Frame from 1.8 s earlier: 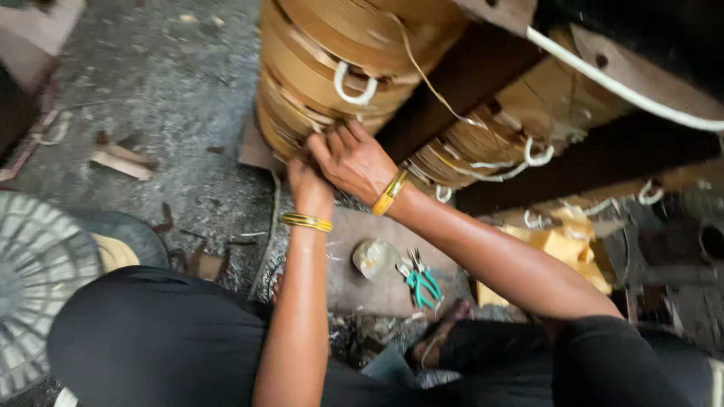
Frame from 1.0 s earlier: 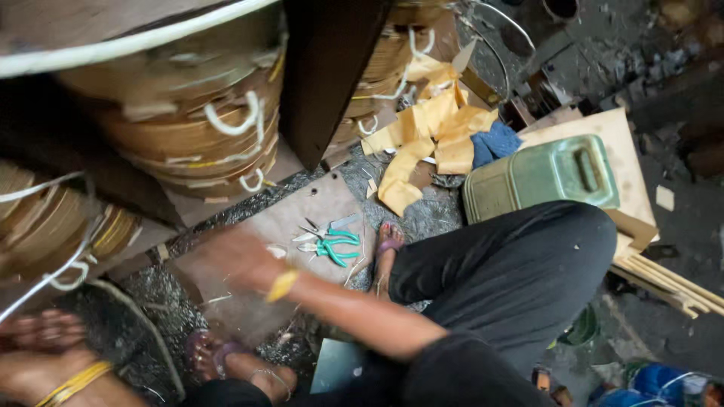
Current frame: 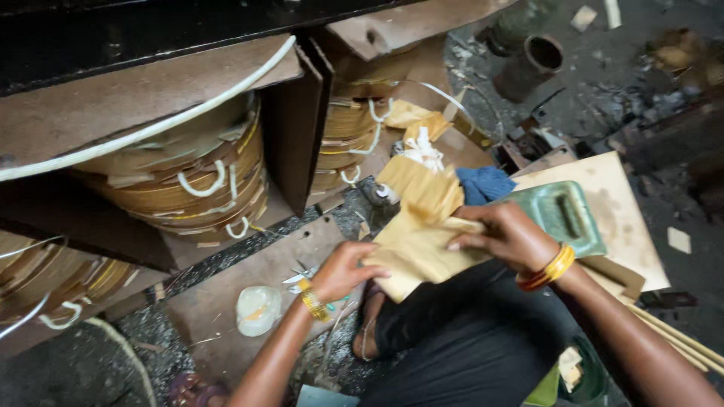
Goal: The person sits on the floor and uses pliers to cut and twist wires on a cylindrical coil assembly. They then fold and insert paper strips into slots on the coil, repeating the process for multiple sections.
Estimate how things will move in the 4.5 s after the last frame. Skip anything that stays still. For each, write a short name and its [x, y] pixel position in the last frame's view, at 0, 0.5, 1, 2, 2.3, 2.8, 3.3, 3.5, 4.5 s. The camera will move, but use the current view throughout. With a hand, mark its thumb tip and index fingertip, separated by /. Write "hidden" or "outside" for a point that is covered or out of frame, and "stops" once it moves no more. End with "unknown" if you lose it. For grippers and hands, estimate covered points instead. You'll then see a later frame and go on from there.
tan insulating paper strip: [423, 254] [387, 247] [414, 255] [434, 272] [431, 278] [427, 281] [430, 286] [431, 286] [440, 281]
long crumpled tan paper length: [421, 188] [318, 259] stops
left hand: [387, 272]/[383, 260] [352, 263]/[349, 261] [361, 261]/[350, 265] [383, 262]/[387, 253] [380, 267]/[389, 260] [366, 265]/[386, 262] [391, 276]/[386, 253] [390, 278]/[387, 248] [385, 295]/[415, 285]
right hand: [453, 246]/[447, 228] [424, 214]/[414, 204] [462, 210]/[464, 212] [506, 251]/[502, 248] [502, 279]/[500, 254] [494, 298]/[487, 285] [483, 301]/[484, 264] [486, 303]/[480, 275] [513, 289]/[495, 281]

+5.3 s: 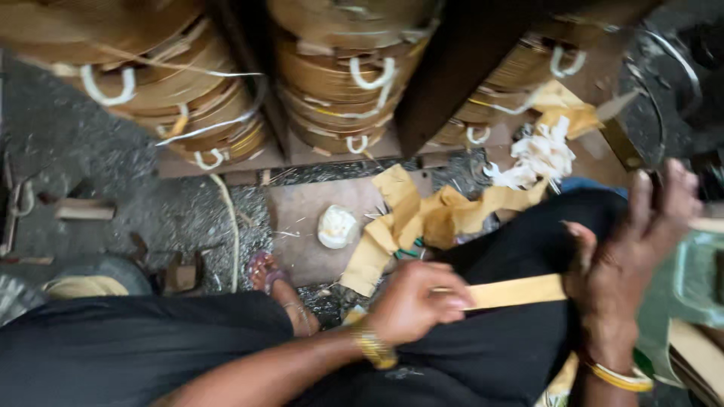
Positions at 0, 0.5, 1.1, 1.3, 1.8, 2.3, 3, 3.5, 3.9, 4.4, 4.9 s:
tan insulating paper strip: [509, 293] [276, 218] [278, 224] [265, 230] [257, 238] [250, 228] [216, 123] [211, 142] [201, 157] [171, 154] [160, 160]
left hand: [451, 297]/[459, 293] [256, 213]/[273, 206] [264, 190]/[263, 191] [255, 187]/[257, 180] [247, 187]/[253, 174] [238, 184]/[237, 164] [140, 97]/[128, 75] [157, 91]/[144, 87] [111, 98]/[108, 83] [115, 92]/[107, 79] [115, 93]/[105, 74]
right hand: [560, 217]/[626, 170] [356, 233]/[343, 211] [356, 243]/[339, 226] [338, 224]/[324, 202] [286, 203]/[258, 196] [262, 178]/[257, 162] [211, 116]/[205, 117] [196, 109]/[192, 109] [179, 113]/[166, 107] [155, 107]/[143, 101] [151, 109]/[135, 99]

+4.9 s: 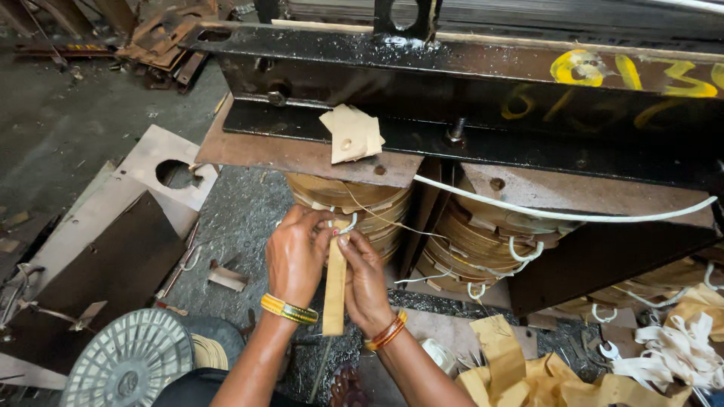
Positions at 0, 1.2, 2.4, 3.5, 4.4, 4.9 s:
tan insulating paper strip: [336, 278] [362, 231] [359, 225] [362, 226] [349, 186] [347, 193]
left hand: [331, 228]/[330, 215] [343, 223]/[337, 222] [357, 238]/[353, 228] [354, 222]/[350, 222] [359, 239]/[350, 214] [350, 237]/[336, 222]
right hand: [342, 239]/[333, 230] [361, 229]/[363, 215] [364, 222]/[362, 221] [356, 216]/[355, 233] [366, 227]/[343, 213] [372, 224]/[356, 219]

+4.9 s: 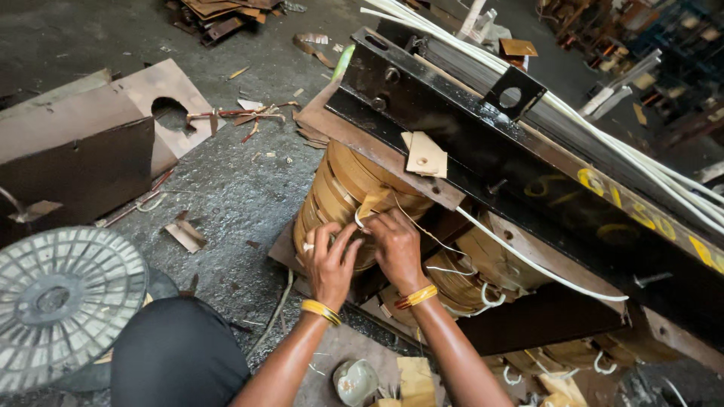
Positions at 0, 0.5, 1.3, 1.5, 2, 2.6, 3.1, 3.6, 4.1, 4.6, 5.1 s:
tan insulating paper strip: [371, 205] [376, 201] [367, 209] [363, 228] [361, 241] [360, 248] [359, 257] [358, 209] [371, 208] [383, 222] [375, 212]
left hand: [358, 241]/[353, 225] [362, 224]/[358, 222] [358, 225]/[355, 230] [357, 240]/[359, 250] [353, 245]/[357, 250] [368, 250]/[357, 251] [360, 231]/[367, 243] [354, 225]/[358, 226] [362, 224]/[359, 227] [356, 232]/[358, 229] [353, 225]/[356, 219]
right hand: [379, 238]/[371, 228] [384, 225]/[382, 212] [376, 227]/[368, 214] [371, 227]/[367, 213] [370, 227]/[370, 215] [368, 230]/[367, 223] [378, 240]/[366, 224] [368, 226]/[373, 219] [361, 243]/[370, 220] [365, 236]/[369, 221] [365, 234]/[361, 227]

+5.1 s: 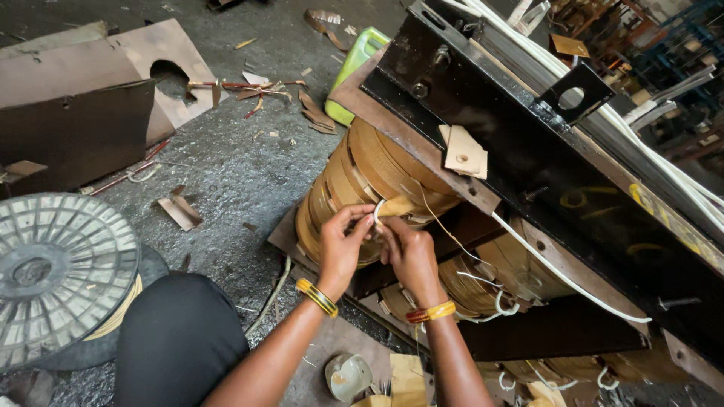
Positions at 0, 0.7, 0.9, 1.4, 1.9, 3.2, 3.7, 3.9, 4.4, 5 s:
tan insulating paper strip: [394, 208] [383, 216] [378, 224] [366, 240] [357, 249] [376, 210] [365, 229] [366, 227] [364, 226] [349, 233]
left hand: [369, 219]/[373, 213] [368, 224]/[363, 216] [367, 221]/[361, 212] [352, 225]/[339, 211] [365, 251]/[364, 249] [364, 214]/[360, 218] [355, 227]/[360, 217] [356, 229]/[362, 212] [357, 231]/[363, 216] [354, 221]/[350, 232]
right hand: [382, 231]/[378, 222] [381, 230]/[379, 223] [379, 229]/[377, 224] [377, 228]/[378, 221] [381, 245]/[379, 232] [370, 239]/[384, 221] [367, 239]/[372, 236] [369, 229]/[371, 227] [365, 229]/[360, 232] [372, 251]/[375, 229]

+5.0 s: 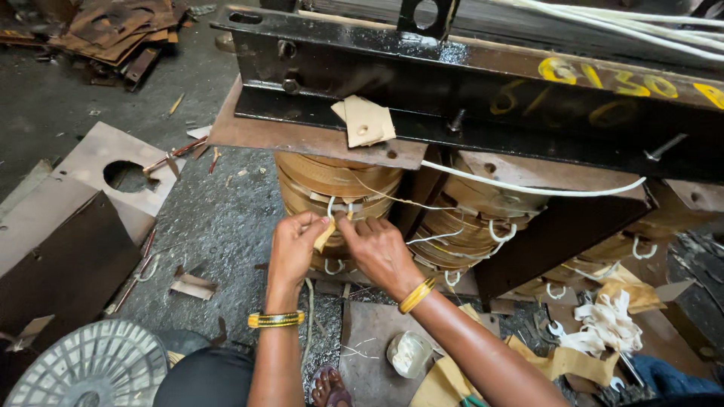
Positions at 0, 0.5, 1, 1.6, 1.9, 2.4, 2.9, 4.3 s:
tan insulating paper strip: [325, 234] [330, 220] [343, 208] [336, 226] [340, 222] [338, 225] [338, 224] [343, 218]
left hand: [325, 220]/[328, 231] [324, 227]/[329, 218] [334, 215]/[336, 215] [327, 227]/[331, 216] [330, 227]/[331, 228] [329, 223]/[332, 228] [327, 221]/[335, 226] [347, 220]/[349, 205]
right hand: [352, 240]/[344, 219] [335, 231]/[341, 222] [341, 234]/[350, 220] [334, 228]/[327, 233] [358, 264]/[349, 239] [397, 370]/[410, 341] [412, 377]/[403, 354] [351, 223]/[336, 208]

